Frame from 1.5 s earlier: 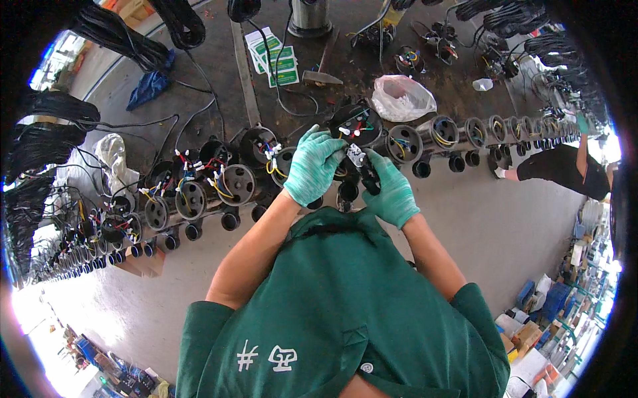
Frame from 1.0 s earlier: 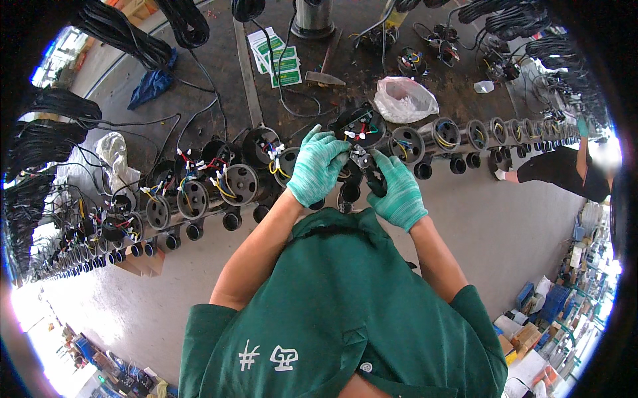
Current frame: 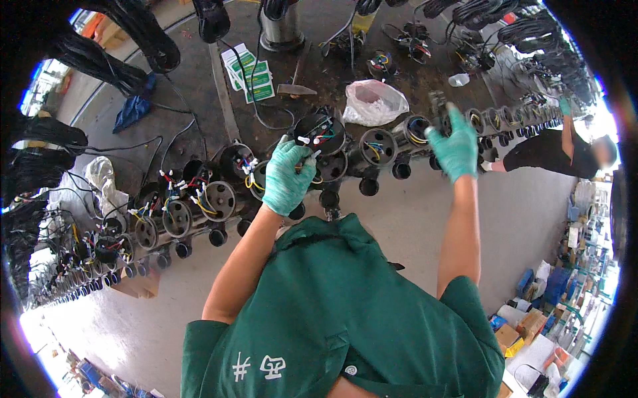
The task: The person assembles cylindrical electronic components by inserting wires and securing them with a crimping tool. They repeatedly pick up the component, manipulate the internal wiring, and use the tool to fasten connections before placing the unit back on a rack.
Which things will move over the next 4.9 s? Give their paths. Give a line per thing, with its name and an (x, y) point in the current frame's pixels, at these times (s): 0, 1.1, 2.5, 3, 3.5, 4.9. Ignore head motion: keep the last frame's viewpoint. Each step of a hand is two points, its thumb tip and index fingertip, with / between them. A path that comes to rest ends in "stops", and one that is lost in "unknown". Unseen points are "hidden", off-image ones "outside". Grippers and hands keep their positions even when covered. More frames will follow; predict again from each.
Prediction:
crimping pliers with dark handles: (440, 112) (455, 128) stops
black pump end cap with wires and power cord: (320, 131) (316, 125) (298, 131) (299, 131) stops
left hand: (310, 157)/(309, 150) (322, 159)/(316, 152) (303, 154)/(311, 140) (312, 157)/(317, 145) (324, 163)/(327, 155) (324, 168)/(325, 160)
right hand: (431, 131)/(450, 106) (336, 177)/(331, 168) (317, 157)/(319, 148) (340, 165)/(336, 152) (348, 178)/(349, 170) (343, 167)/(340, 157)

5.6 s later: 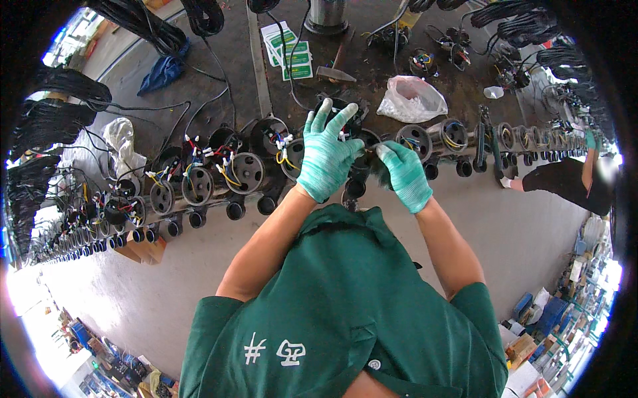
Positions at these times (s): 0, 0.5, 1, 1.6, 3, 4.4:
black pump end cap with wires and power cord: (338, 116) (336, 117) (335, 121) (348, 105) (329, 108) (332, 111)
left hand: (356, 155)/(359, 146) (357, 155)/(359, 145) (354, 154)/(360, 148) (370, 142)/(370, 139) (349, 144)/(352, 135) (349, 144)/(350, 135)
right hand: (379, 152)/(375, 147) (371, 157)/(371, 150) (395, 128)/(397, 120) (400, 102)/(405, 99) (388, 146)/(387, 138) (469, 152)/(490, 122)

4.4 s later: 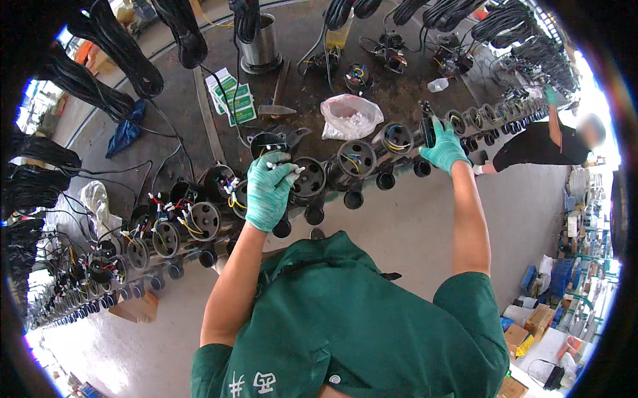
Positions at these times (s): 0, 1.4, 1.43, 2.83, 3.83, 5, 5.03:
crimping pliers with dark handles: (428, 124) (322, 187) (322, 187) (322, 187) (443, 107) (456, 124) (456, 124)
left hand: (294, 175)/(293, 166) (294, 181)/(297, 170) (294, 181)/(297, 169) (296, 182)/(299, 172) (286, 166)/(282, 157) stops
right hand: (422, 150)/(436, 114) (332, 208)/(324, 173) (332, 208)/(324, 172) (333, 208)/(325, 172) (432, 107)/(440, 94) (242, 106)/(251, 105) (250, 101)/(260, 100)

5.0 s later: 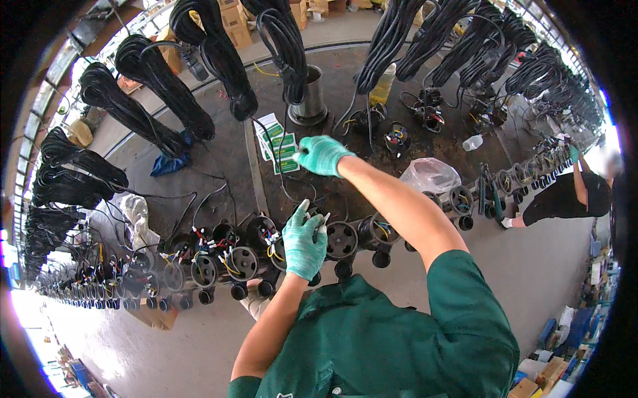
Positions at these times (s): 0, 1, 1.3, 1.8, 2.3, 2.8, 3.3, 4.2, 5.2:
black pump end cap with wires and power cord: (365, 121) hidden hidden (395, 221) (377, 286) (354, 306) (312, 355) (313, 360) (396, 210)
left hand: (323, 225)/(320, 216) (362, 197)/(362, 201) (384, 91)/(394, 141) unknown
right hand: (300, 154)/(309, 153) (387, 170)/(369, 140) (334, 185)/(334, 177) (399, 149)/(386, 155) (384, 310)/(388, 304) (327, 322)/(325, 317) (323, 347)/(317, 341) (346, 314)/(328, 315) (430, 211)/(427, 181)

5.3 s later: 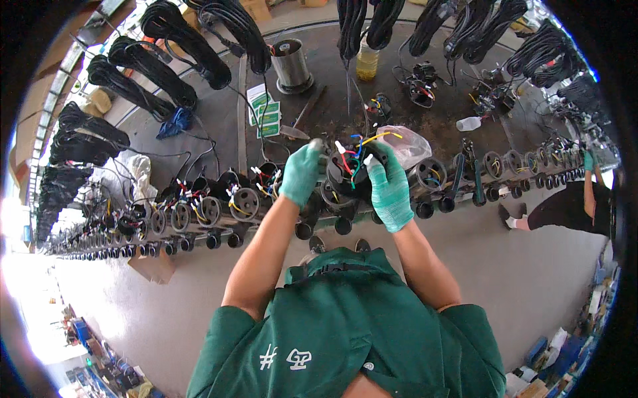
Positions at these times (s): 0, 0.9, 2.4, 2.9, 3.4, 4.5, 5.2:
black pump end cap with wires and power cord: (353, 169) (304, 206) (289, 194) (320, 199) (307, 145) (309, 163) (317, 166)
left hand: (321, 142)/(328, 146) (288, 187)/(293, 165) (273, 179)/(272, 160) (306, 179)/(313, 157) (315, 167)/(317, 149) (331, 185)/(337, 178) (336, 196)/(341, 188)
right hand: (367, 161)/(365, 145) (380, 105)/(371, 118) (420, 209)/(417, 212) (353, 178)/(356, 173) (314, 154)/(321, 150) (349, 202)/(355, 194) (354, 204)/(353, 195)

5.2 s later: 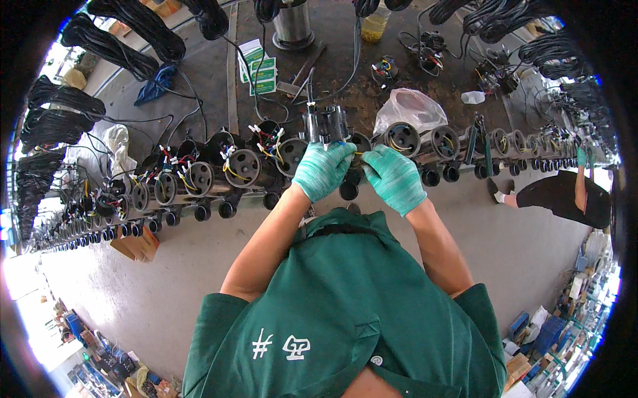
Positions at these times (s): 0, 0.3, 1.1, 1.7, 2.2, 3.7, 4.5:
black pump end cap with wires and power cord: (326, 125) (325, 127) (328, 129) (328, 128) (328, 128) (348, 126) (336, 129)
left hand: (347, 158)/(352, 150) (346, 159)/(352, 152) (351, 170)/(356, 158) (348, 168)/(356, 159) (350, 167)/(357, 158) (361, 163)/(362, 161) (357, 163)/(356, 163)
right hand: (368, 167)/(367, 158) (369, 163)/(367, 152) (363, 163)/(363, 166) (371, 172)/(368, 156) (371, 165)/(364, 160) (386, 132)/(390, 123) (407, 111)/(403, 103)

